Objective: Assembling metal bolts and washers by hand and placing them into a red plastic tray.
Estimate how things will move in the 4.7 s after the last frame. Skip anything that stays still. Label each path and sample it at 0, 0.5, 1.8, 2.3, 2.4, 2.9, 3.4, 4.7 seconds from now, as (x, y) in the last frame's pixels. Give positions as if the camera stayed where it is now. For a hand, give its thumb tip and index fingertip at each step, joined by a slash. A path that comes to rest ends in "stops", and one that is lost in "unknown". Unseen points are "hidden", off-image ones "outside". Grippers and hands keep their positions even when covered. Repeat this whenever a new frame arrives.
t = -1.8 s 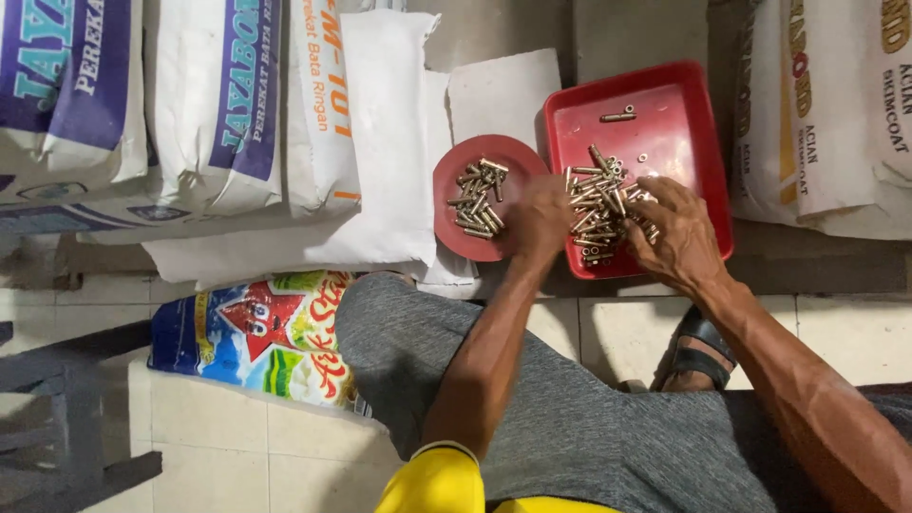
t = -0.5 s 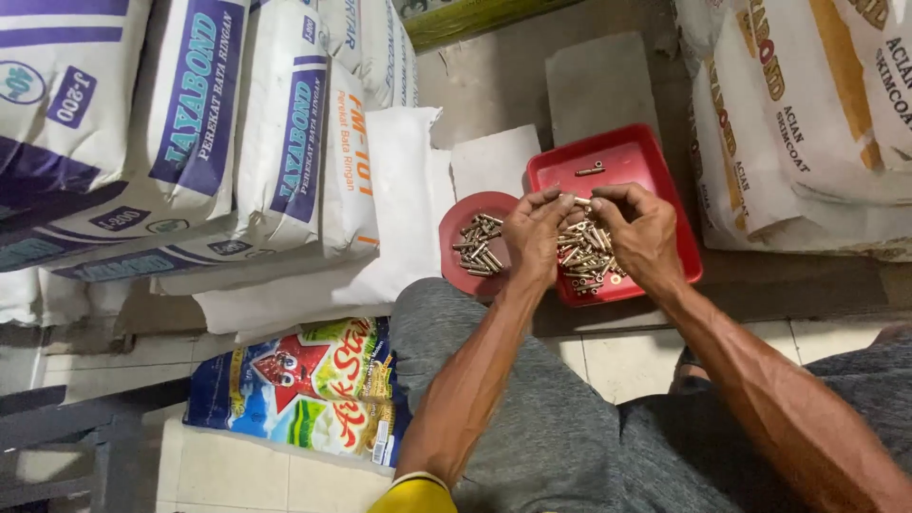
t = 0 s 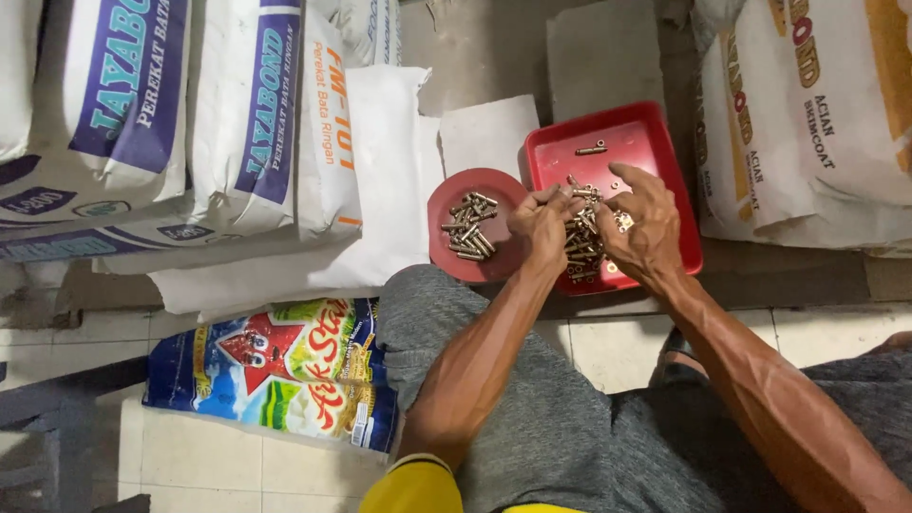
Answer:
metal anchor bolt: (581, 192) (564, 202) hidden hidden hidden hidden hidden hidden
metal anchor bolt: hidden hidden (523, 204) (586, 217) (588, 217) (573, 212) (571, 214) hidden
left hand: (567, 186)/(558, 188) (552, 198)/(545, 201) (526, 208)/(533, 204) (582, 211)/(569, 200) (578, 210)/(570, 208) (559, 204)/(554, 208) (558, 207)/(553, 211) (525, 199)/(516, 191)
right hand: (601, 207)/(606, 213) (583, 224)/(588, 223) (600, 242)/(593, 227) (600, 220)/(597, 208) (600, 217)/(596, 204) (588, 228)/(590, 226) (588, 235)/(587, 225) (591, 244)/(583, 223)

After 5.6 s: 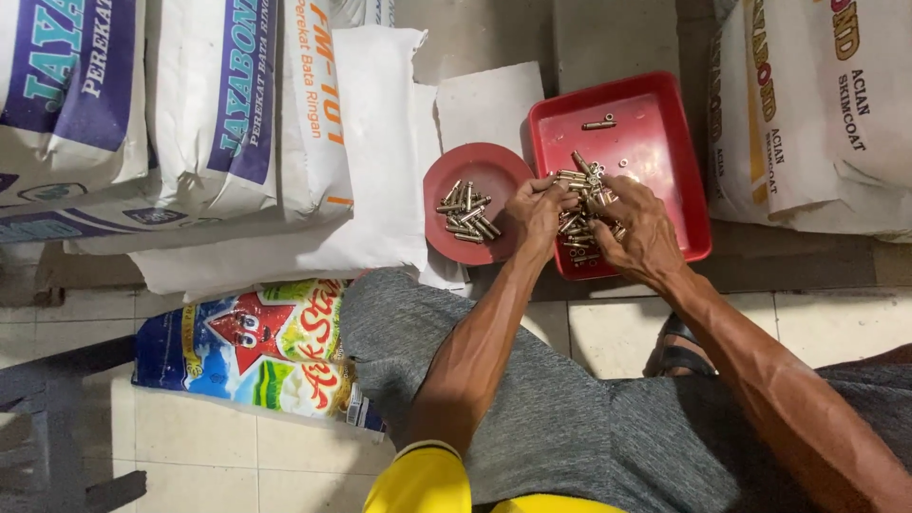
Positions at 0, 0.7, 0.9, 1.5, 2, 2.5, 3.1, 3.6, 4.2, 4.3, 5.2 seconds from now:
metal anchor bolt: hidden hidden hidden (564, 201) (590, 200) (589, 200) hidden hidden hidden hidden hidden
left hand: (565, 181)/(556, 179) (486, 208)/(484, 203) (488, 197)/(480, 185) (572, 205)/(564, 192) (586, 198)/(584, 190) (583, 200)/(581, 193) (542, 182)/(545, 174) (496, 227)/(497, 224) (489, 213)/(489, 199) (477, 194)/(479, 185) (574, 179)/(566, 180)
right hand: (595, 223)/(588, 209) (605, 230)/(599, 211) (605, 227)/(596, 208) (607, 231)/(601, 196) (611, 225)/(611, 216) (609, 215)/(614, 215) (619, 216)/(613, 208) (600, 213)/(593, 206) (645, 223)/(635, 213) (661, 228)/(653, 214) (617, 193)/(605, 170)

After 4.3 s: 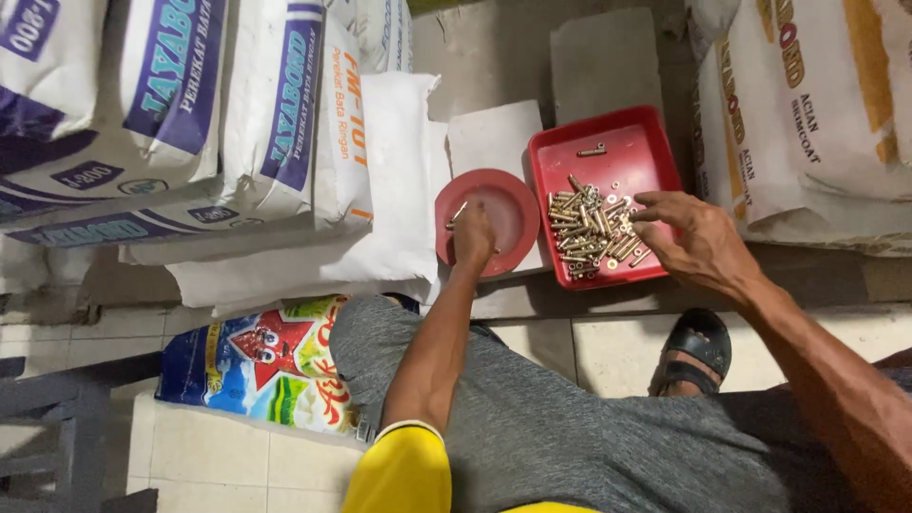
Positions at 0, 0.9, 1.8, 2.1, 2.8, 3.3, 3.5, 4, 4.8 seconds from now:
left hand: (482, 212)/(484, 205) (565, 193)/(559, 195) (552, 194)/(547, 198) (561, 203)/(555, 205) (486, 242)/(483, 247) (561, 225)/(565, 215) (572, 221)/(580, 215) (566, 225)/(566, 228) (537, 220)/(538, 216)
right hand: (640, 230)/(634, 220) (603, 204)/(591, 184) (589, 216)/(574, 196) (595, 224)/(580, 203) (594, 243)/(585, 226) (603, 228)/(589, 189) (603, 230)/(585, 203) (600, 233)/(585, 209) (601, 242)/(595, 224)

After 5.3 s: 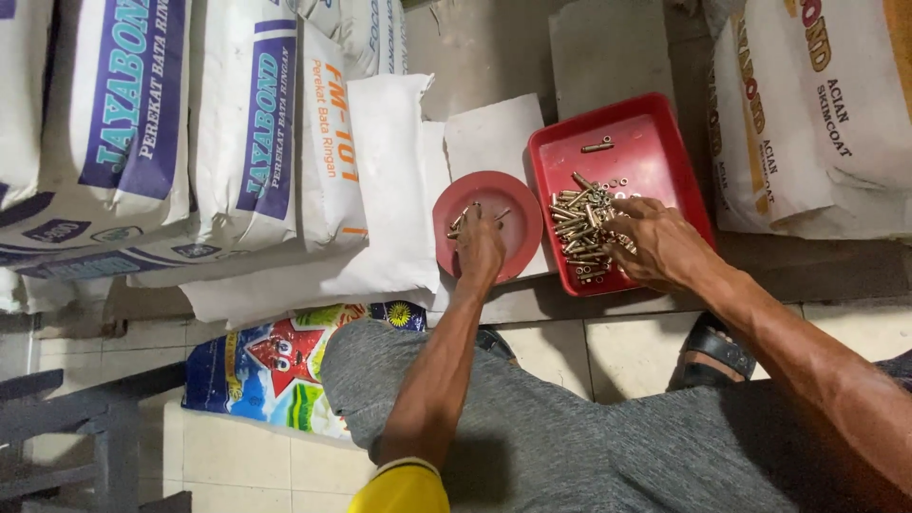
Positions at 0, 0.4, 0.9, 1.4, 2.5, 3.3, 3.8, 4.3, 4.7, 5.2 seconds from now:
metal anchor bolt: hidden hidden hidden hidden hidden hidden hidden (519, 212) (580, 187) (582, 181)
left hand: (496, 225)/(492, 220) (565, 231)/(576, 226) (567, 225)/(576, 221) (567, 227)/(573, 222) (516, 221)/(515, 220) (483, 245)/(490, 231) (490, 249)/(483, 229) (525, 219)/(528, 209) (583, 190)/(571, 175) (572, 170)/(562, 172)
right hand: (615, 249)/(605, 231) (606, 249)/(587, 208) (599, 241)/(585, 220) (609, 247)/(592, 222) (602, 251)/(600, 233) (564, 298)/(532, 295) (549, 499)/(555, 501) (577, 338)/(539, 297) (606, 194)/(603, 183) (601, 182)/(600, 174)

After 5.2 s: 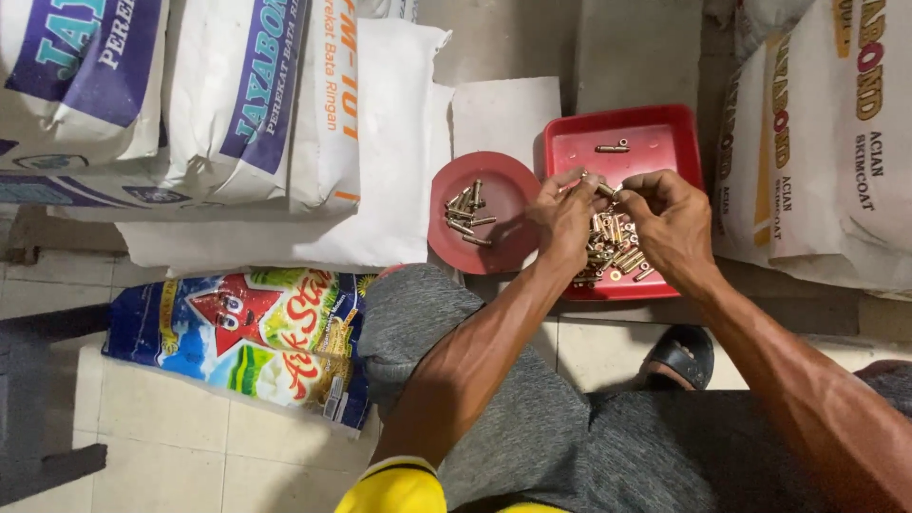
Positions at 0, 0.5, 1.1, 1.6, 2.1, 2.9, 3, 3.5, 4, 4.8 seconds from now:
metal anchor bolt: (603, 190) (591, 188) (580, 211) hidden hidden hidden hidden hidden hidden hidden
metal anchor bolt: hidden hidden hidden hidden (554, 206) (579, 199) (581, 202) (577, 204) hidden hidden
left hand: (594, 175)/(578, 174) (577, 176)/(567, 185) (569, 197)/(562, 201) (479, 231)/(480, 219) (551, 207)/(544, 193) (574, 196)/(564, 193) (572, 197)/(566, 193) (565, 198)/(559, 195) (539, 205)/(538, 196) (514, 189)/(511, 177)
right hand: (626, 195)/(625, 186) (611, 211)/(609, 190) (605, 235)/(601, 222) (612, 243)/(604, 231) (612, 243)/(604, 217) (606, 239)/(599, 207) (604, 238)/(597, 216) (599, 249)/(590, 226) (606, 259)/(597, 231) (618, 260)/(611, 236)

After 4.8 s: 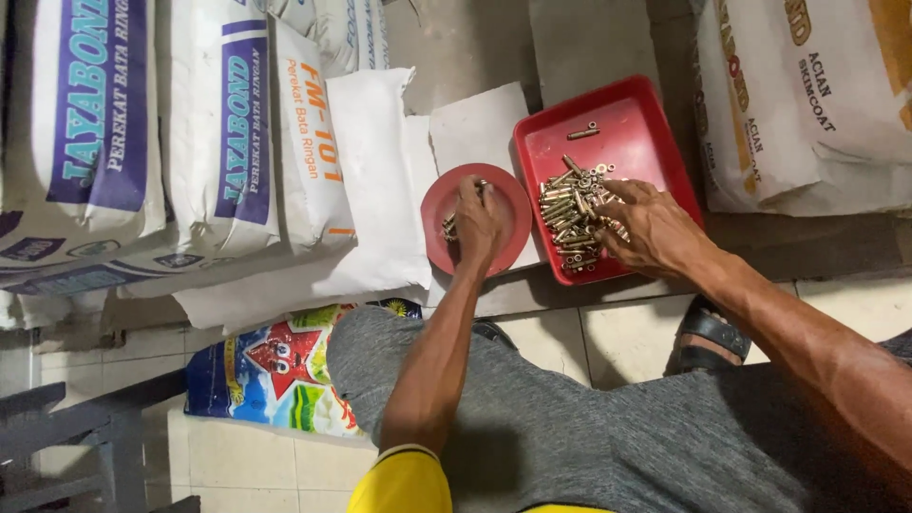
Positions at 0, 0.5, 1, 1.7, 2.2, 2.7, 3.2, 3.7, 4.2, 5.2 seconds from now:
metal anchor bolt: hidden (551, 212) (546, 196) (545, 191) (531, 149) stops
left hand: (494, 192)/(490, 182) (581, 219)/(573, 195) (560, 189)/(553, 190) (552, 189)/(548, 193) (530, 197)/(529, 195) (486, 217)/(476, 207) (566, 207)/(568, 194) (555, 190)/(546, 195) (551, 189)/(542, 198) (549, 197)/(548, 200)
right hand: (605, 236)/(595, 215) (586, 206)/(582, 209) (581, 197)/(580, 185) (589, 207)/(580, 188) (587, 223)/(585, 212) (594, 221)/(586, 211) (587, 198)/(579, 193) (590, 207)/(575, 186) (589, 217)/(579, 200) (608, 258)/(580, 212)

